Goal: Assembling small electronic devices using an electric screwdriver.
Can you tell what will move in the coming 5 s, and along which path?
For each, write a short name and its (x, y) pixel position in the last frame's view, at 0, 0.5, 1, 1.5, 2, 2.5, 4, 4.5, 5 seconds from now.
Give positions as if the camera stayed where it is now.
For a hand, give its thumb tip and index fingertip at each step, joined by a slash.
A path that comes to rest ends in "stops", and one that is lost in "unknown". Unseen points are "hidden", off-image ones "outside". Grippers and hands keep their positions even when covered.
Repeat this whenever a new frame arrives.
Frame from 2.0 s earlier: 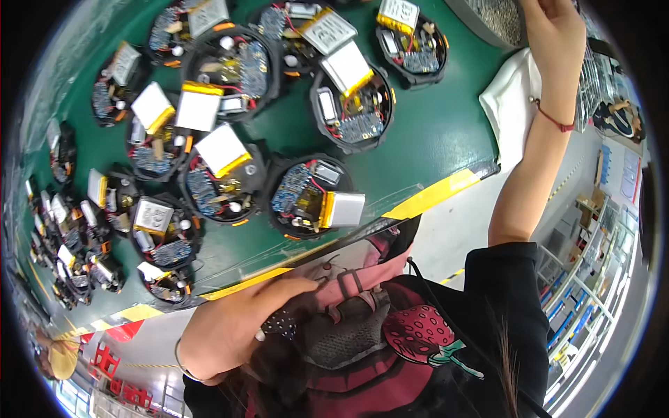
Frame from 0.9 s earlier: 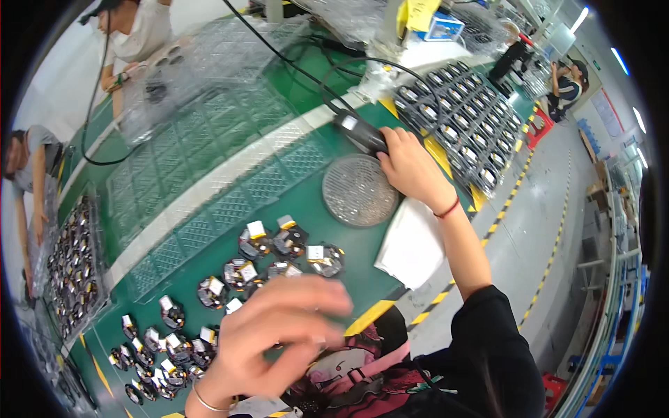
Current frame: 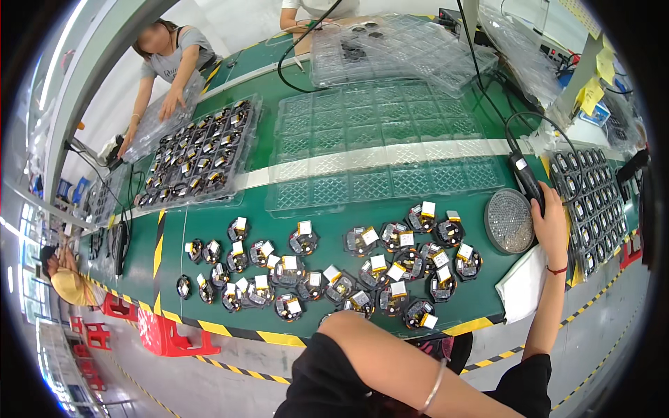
black electric screwdriver: (530, 184) (567, 180) (602, 216) (564, 226) (554, 231) (550, 237) (559, 224) (567, 228) (557, 249)
round black device with battery: (467, 262) (475, 262) (475, 252) (483, 252) (486, 252) (486, 250) (484, 253) stops
right hand: (536, 200)/(541, 182) (572, 190)/(570, 178) (623, 260)/(607, 165) (593, 270)/(573, 187) (582, 266)/(570, 190) (578, 275)/(571, 195) (592, 274)/(573, 172) (596, 276)/(573, 189) (586, 291)/(574, 203)

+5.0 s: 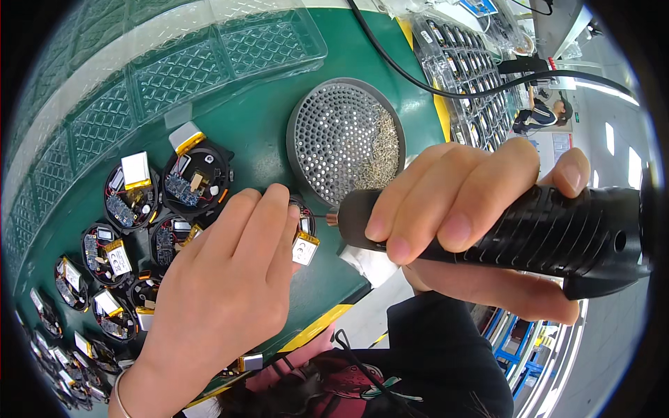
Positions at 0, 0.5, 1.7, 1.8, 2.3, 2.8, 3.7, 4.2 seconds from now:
black electric screwdriver: (502, 230) (500, 229) (511, 193) (510, 195) (498, 246) (478, 293) (498, 200) (494, 227)
round black device with battery: (298, 223) (304, 220) (297, 228) (295, 228) (285, 228) (283, 227) (286, 226) (291, 224)
left hand: (279, 274)/(286, 216) (282, 271)/(286, 215) (288, 277)/(305, 243) (288, 275)/(301, 241) (284, 270)/(284, 235) (276, 269)/(284, 227) stops
right hand: (555, 328)/(584, 157) (542, 350)/(580, 171) (579, 302)/(593, 105) (567, 314)/(603, 124) (545, 349)/(582, 185) (508, 374)/(557, 236) (576, 310)/(593, 103) (563, 325)/(592, 157)

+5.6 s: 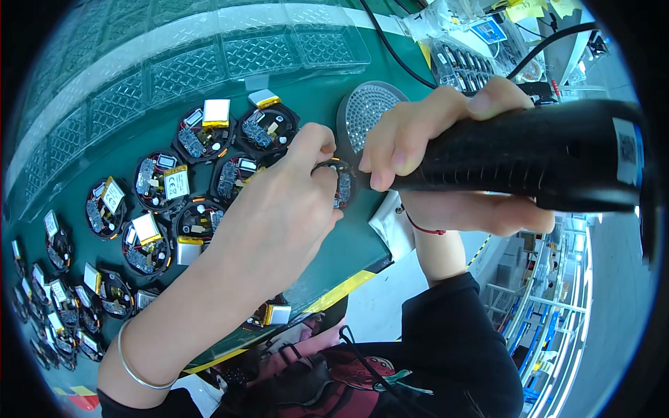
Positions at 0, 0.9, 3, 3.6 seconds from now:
black electric screwdriver: (507, 155) (535, 98) (496, 144) (487, 169)
round black device with battery: (334, 185) hidden (275, 12) (275, 12)
round black device with battery: (267, 129) hidden (323, 190) (328, 189)
left hand: (328, 217)/(323, 189) (330, 136)/(369, 93) (306, 224)/(335, 180) (305, 220)/(325, 179)
right hand: (556, 251)/(492, 86) (600, 183)/(565, 63) (536, 265)/(535, 94) (548, 256)/(538, 133)

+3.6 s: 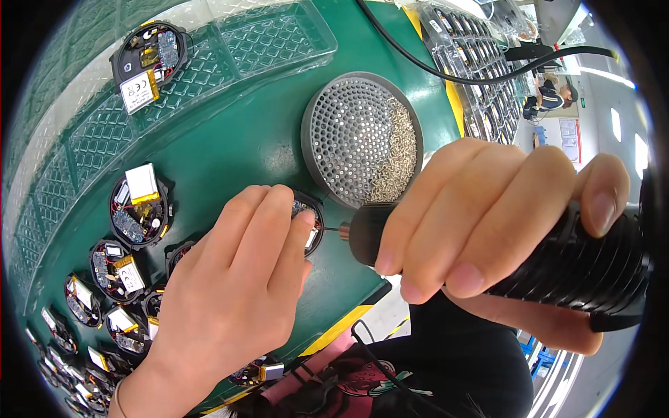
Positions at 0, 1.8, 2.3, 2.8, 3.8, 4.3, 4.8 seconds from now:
black electric screwdriver: (507, 254) (514, 232) (505, 244) (516, 240) (486, 299) (530, 178) (514, 182)
round black device with battery: (303, 222) (302, 227) (301, 226) (301, 225) (303, 223) (289, 230) (285, 227)
left hand: (280, 269)/(292, 225) (283, 245)/(287, 224) (284, 246)/(289, 221) (289, 276)/(289, 234) (284, 272)/(286, 235) (268, 280)/(285, 244) (269, 278)/(281, 223)
right hand: (553, 366)/(603, 254) (438, 246)/(433, 247) (467, 244)/(469, 256) (571, 329)/(551, 148) (514, 410)/(604, 277) (579, 299)/(603, 98) (574, 302)/(595, 87)

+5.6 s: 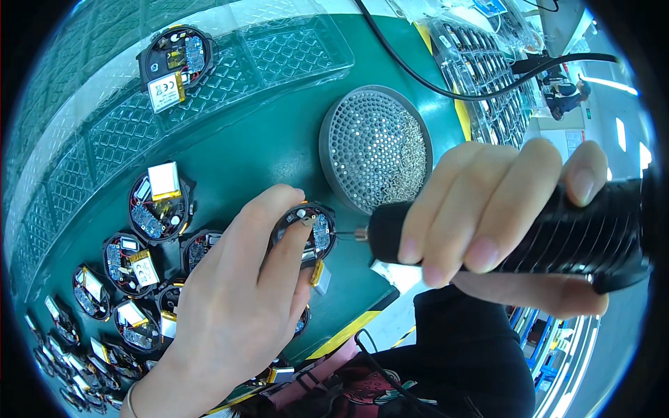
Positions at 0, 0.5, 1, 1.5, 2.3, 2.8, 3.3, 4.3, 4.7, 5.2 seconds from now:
black electric screwdriver: (512, 232) (492, 257) (479, 270) (498, 197) (496, 217) (504, 221) (499, 225) (543, 147) (546, 166) (529, 192)
round black device with battery: (307, 232) (304, 232) (306, 235) (313, 235) (319, 232) (329, 237) (330, 238) (270, 4) (290, 16) (290, 16)
round black device with battery: (200, 251) (200, 251) (200, 251) (200, 251) (200, 251) (200, 251) (200, 251) (200, 251) (261, 257) (316, 226)
left hand: (285, 277)/(305, 229) (288, 277)/(308, 230) (294, 270)/(313, 226) (309, 279)/(327, 246) (321, 276)/(321, 258) (320, 274)/(319, 237) (318, 271)/(321, 236) (258, 109)/(269, 45) (278, 291)/(259, 259) (305, 271)/(320, 227)
right hand: (578, 330)/(594, 174) (522, 332)/(481, 248) (524, 335)/(475, 255) (611, 258)/(559, 104) (612, 262)/(573, 152) (563, 318)/(580, 166) (570, 338)/(589, 187) (614, 227)/(586, 89) (602, 294)/(573, 82) (581, 315)/(577, 108)

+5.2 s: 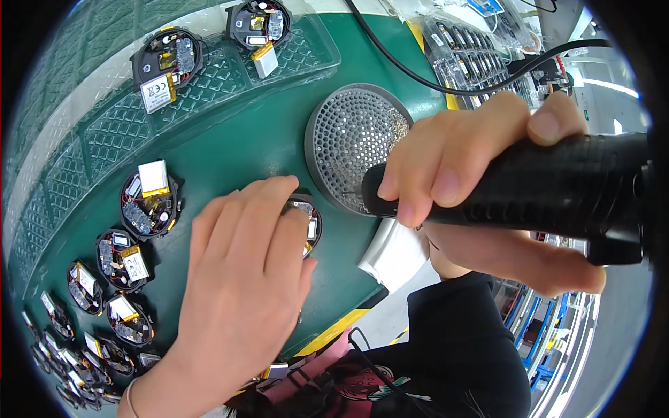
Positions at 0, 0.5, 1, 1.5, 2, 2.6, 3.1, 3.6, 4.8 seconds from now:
black electric screwdriver: (512, 188) (495, 217) (481, 232) (465, 238) (469, 227) (440, 250) (485, 196) (475, 204) (472, 229)
round black device with battery: (300, 222) (305, 219) (308, 217) (312, 218) (313, 219) (305, 217) (304, 228) (289, 228) (308, 238)
left hand: (290, 266)/(303, 222) (294, 266)/(303, 214) (295, 265)/(304, 214) (294, 261)/(303, 213) (294, 259)/(303, 214) (291, 260)/(298, 218) (285, 268)/(309, 226) (297, 263)/(302, 248) (309, 275)/(304, 208)
right hand: (571, 317)/(563, 99) (568, 328)/(582, 152) (546, 353)/(576, 193) (537, 373)/(575, 208) (554, 363)/(583, 186) (520, 388)/(557, 213) (586, 301)/(575, 137) (606, 259)/(555, 128) (569, 339)/(565, 179)

